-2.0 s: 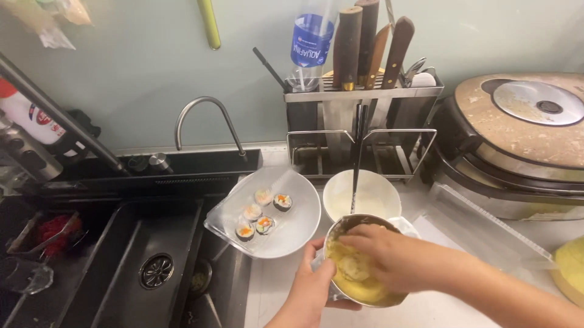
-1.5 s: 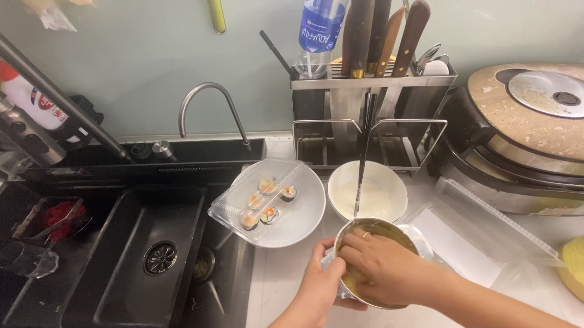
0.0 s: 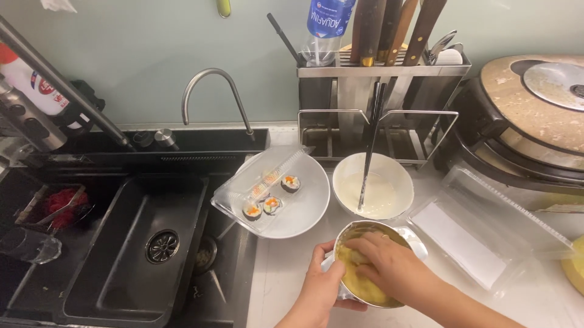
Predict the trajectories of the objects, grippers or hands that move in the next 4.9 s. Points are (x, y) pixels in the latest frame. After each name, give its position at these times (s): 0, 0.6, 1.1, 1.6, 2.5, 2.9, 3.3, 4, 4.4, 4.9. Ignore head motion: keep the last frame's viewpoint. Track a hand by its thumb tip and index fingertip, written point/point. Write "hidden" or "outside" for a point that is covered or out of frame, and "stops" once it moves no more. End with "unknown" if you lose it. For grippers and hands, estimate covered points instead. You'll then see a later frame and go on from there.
breaded sushi piece: (359, 260) hidden hidden hidden (345, 268) (345, 268) (344, 267) (347, 274) (354, 271) hidden
small steel pot of yellow breadcrumbs: (375, 263) (362, 262) stops
left hand: (344, 265)/(342, 243) (330, 264)/(331, 243) (335, 253)/(337, 242) (324, 246)/(328, 241) (320, 251)/(326, 242) (320, 251)/(328, 244) (321, 251)/(327, 243) (320, 252)/(326, 245) (317, 240)/(324, 254) (319, 242)/(322, 249)
right hand: (363, 274)/(349, 244) (353, 288)/(340, 256) (354, 280)/(339, 257) (352, 274)/(336, 248) (355, 287)/(335, 259) (355, 286)/(333, 252) (355, 283)/(332, 259) (360, 287)/(338, 270) (362, 284)/(349, 270) (357, 286)/(341, 258)

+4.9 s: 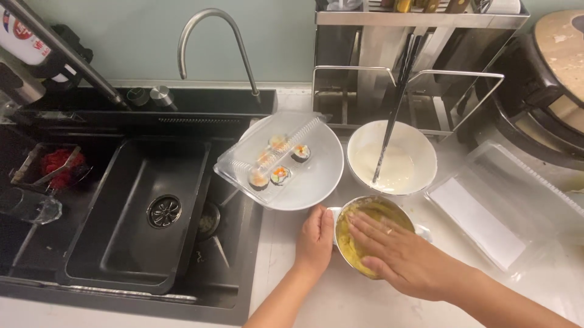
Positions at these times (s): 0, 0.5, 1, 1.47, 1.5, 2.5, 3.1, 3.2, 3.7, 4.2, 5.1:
breaded sushi piece: hidden hidden hidden hidden hidden hidden (369, 233) (369, 232) (365, 241) (357, 241) (354, 230)
right hand: (368, 262)/(351, 232) (366, 257)/(346, 244) (366, 251)/(343, 239) (358, 246)/(345, 242) (363, 248)/(345, 238) (353, 252)/(345, 229) (376, 224)/(358, 221) (370, 234)/(358, 220) (371, 247)/(360, 228) (392, 236)/(372, 225) (350, 241)/(351, 214)

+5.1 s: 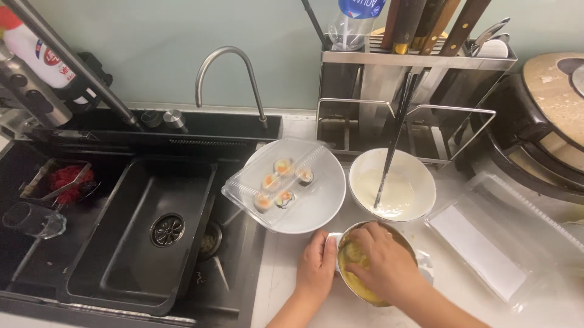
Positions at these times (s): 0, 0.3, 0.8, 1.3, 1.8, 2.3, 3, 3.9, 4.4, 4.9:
breaded sushi piece: (355, 256) (353, 253) (381, 258) (375, 256) (403, 193) (401, 193) (410, 179) (369, 262) (367, 263) (364, 260)
right hand: (350, 268)/(352, 240) (349, 266)/(352, 242) (395, 254)/(371, 243) (385, 265)/(370, 244) (408, 205)/(394, 189) (405, 206)/(392, 191) (416, 196)/(406, 173) (384, 286)/(356, 252) (358, 280)/(362, 250) (377, 276)/(352, 259)

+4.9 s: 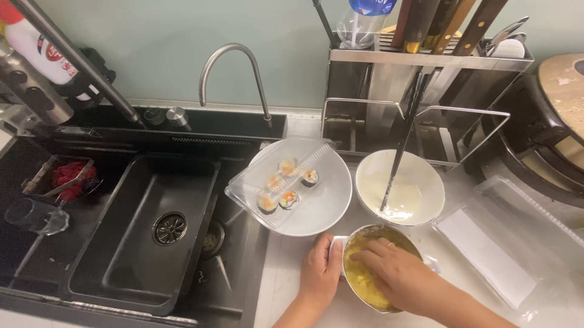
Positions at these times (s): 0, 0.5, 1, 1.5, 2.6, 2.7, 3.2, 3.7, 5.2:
breaded sushi piece: (370, 265) (368, 262) (374, 262) hidden (403, 199) (403, 199) (410, 185) (395, 237) (376, 275)
right hand: (383, 281)/(357, 263) (378, 279)/(360, 253) (382, 281)/(362, 247) (369, 277)/(362, 248) (407, 209)/(396, 193) (407, 211)/(396, 192) (413, 197)/(406, 175) (404, 249)/(388, 225) (377, 297)/(364, 258)

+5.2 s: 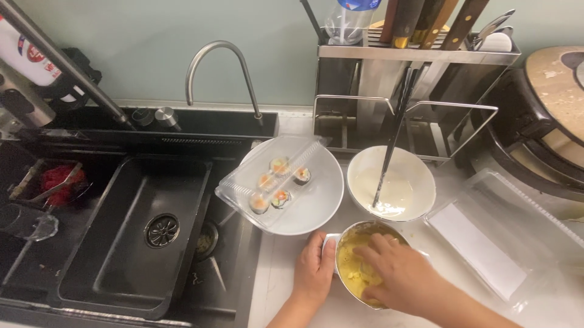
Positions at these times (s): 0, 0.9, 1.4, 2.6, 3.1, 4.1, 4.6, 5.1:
breaded sushi piece: (370, 271) (387, 255) (474, 222) (570, 241) (581, 247) (565, 248) (565, 253) (569, 255)
clear plastic clamshell box with white label: (494, 238) (494, 238) (494, 238) (536, 262) (550, 262) (534, 266) (528, 268) (532, 263)
left hand: (330, 243)/(333, 246) (329, 247)/(330, 240) (313, 264)/(309, 252) (497, 261)/(493, 260) (523, 250)/(516, 251) (520, 272)/(510, 269) (515, 276)/(512, 273) (508, 273)/(510, 272)
right hand: (371, 292)/(357, 255) (391, 249)/(367, 239) (482, 225)/(469, 202) outside/(556, 227) outside/(567, 232) outside/(557, 244) outside/(557, 251) outside/(555, 238)

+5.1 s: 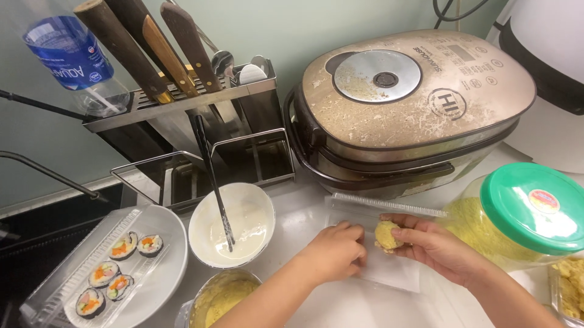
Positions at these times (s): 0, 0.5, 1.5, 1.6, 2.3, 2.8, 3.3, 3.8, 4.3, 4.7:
breaded sushi piece: (388, 235) (364, 246) (367, 252) (368, 254) (369, 253) (369, 253) (377, 252) (398, 240) (393, 244) (394, 241)
clear plastic clamshell box with white label: (381, 246) (377, 243) (382, 254) (384, 256) (387, 256) (387, 257) (388, 253) (385, 255) (380, 251) (374, 246)
left hand: (355, 269)/(357, 267) (328, 236)/(336, 229) (331, 240)/(329, 238) (329, 243)/(328, 240) (330, 241)/(328, 244) (332, 242)/(331, 243) (342, 243)/(339, 240) (351, 222)/(349, 212) (356, 250)/(360, 233) (342, 249)/(344, 236)
right hand: (397, 232)/(380, 221) (368, 250)/(355, 232) (371, 257)/(358, 240) (372, 255)/(360, 243) (373, 253)/(360, 240) (373, 255)/(360, 241) (386, 254)/(367, 235) (406, 245)/(385, 222) (398, 249)/(380, 228) (399, 244)/(382, 225)

